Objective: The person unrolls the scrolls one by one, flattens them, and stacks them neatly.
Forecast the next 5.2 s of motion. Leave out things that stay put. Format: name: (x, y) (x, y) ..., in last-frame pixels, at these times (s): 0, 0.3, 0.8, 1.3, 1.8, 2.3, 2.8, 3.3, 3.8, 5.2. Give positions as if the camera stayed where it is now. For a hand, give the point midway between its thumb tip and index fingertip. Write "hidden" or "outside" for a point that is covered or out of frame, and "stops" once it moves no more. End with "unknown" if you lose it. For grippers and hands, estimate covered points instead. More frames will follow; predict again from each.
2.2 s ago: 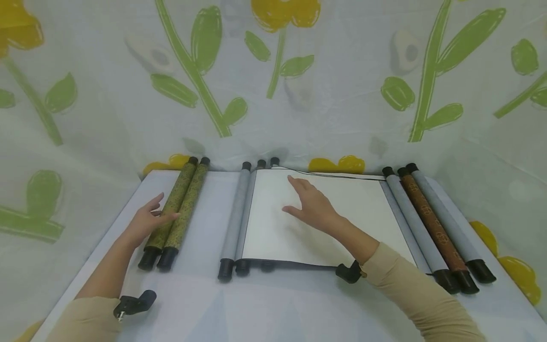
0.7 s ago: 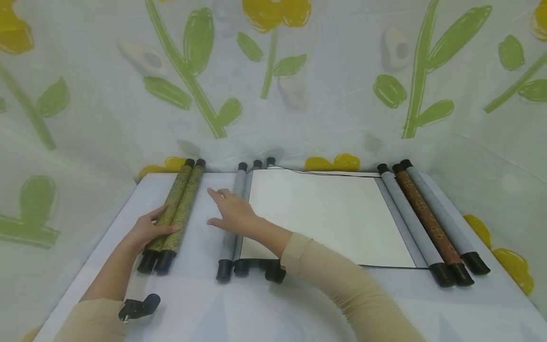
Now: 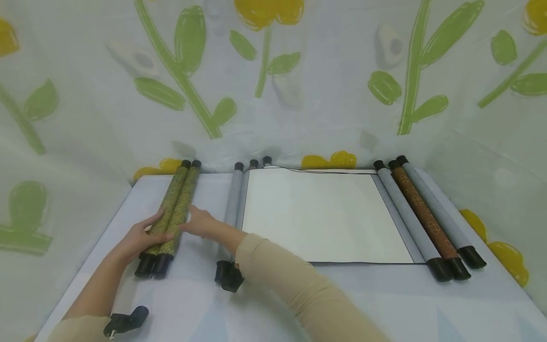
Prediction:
green patterned scroll with black ends: (172, 216) (174, 215) (173, 215) (178, 212) (200, 209) (216, 205) (241, 200) (266, 196) (289, 201) (299, 207)
left hand: (165, 223) (167, 224) (164, 226) (167, 226) (184, 227) (209, 211) (240, 199) (266, 193) (292, 197) (293, 204)
right hand: (179, 216) (174, 221) (168, 225) (167, 216) (189, 195) (208, 188) (235, 183) (258, 180) (281, 185) (301, 190)

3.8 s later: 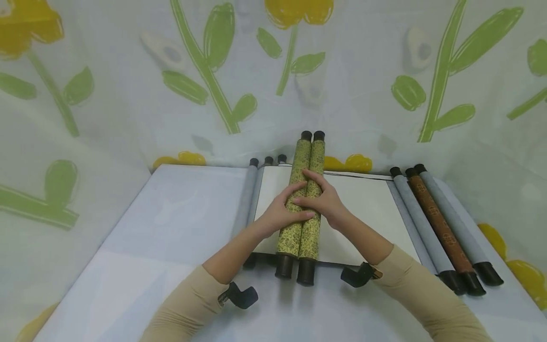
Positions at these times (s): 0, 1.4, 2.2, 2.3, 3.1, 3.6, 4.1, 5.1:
green patterned scroll with black ends: (305, 200) (315, 207) (312, 208) stops
left hand: (309, 197) (309, 204) (295, 203) (293, 202) (286, 205) (280, 203) (275, 202) (264, 199)
right hand: (298, 184) (318, 190) (322, 191) (325, 190) (332, 190) (335, 193) (339, 195) (350, 191)

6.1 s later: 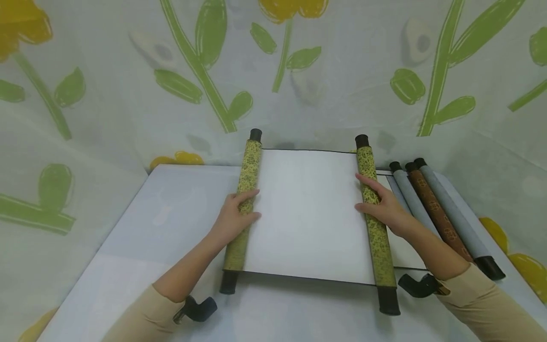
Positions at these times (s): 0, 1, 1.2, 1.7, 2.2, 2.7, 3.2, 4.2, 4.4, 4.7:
left hand: (256, 202) (246, 202) (244, 204) (238, 204) (236, 207) (230, 206) (227, 205) (221, 203) stops
right hand: (356, 190) (363, 191) (366, 194) (370, 191) (372, 193) (376, 193) (380, 190) (390, 189) stops

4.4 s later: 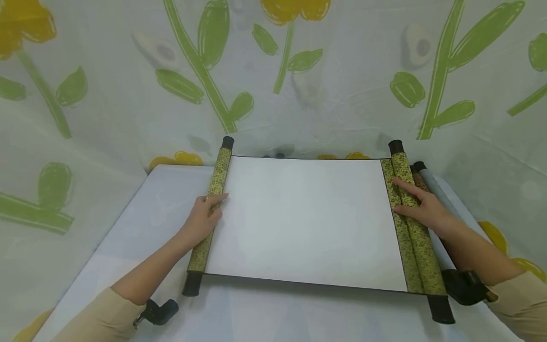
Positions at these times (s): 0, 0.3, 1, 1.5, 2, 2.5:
right hand: (394, 190) (394, 191) (400, 193) (403, 192) (407, 195) (408, 196)

